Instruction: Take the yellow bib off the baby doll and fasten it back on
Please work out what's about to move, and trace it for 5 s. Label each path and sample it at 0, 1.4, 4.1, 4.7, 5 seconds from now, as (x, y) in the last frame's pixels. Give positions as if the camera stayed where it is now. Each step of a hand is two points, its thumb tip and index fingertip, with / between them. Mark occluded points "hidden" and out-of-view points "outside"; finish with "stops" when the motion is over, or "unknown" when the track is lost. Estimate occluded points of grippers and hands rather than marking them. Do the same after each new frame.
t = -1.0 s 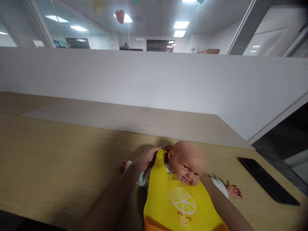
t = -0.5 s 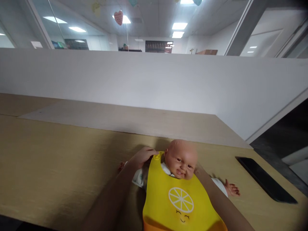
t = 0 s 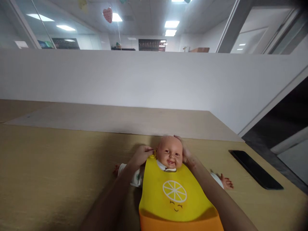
yellow bib: (175, 195) (174, 192) outside outside outside
left hand: (156, 152)/(155, 155) (156, 151)/(151, 156) outside outside outside

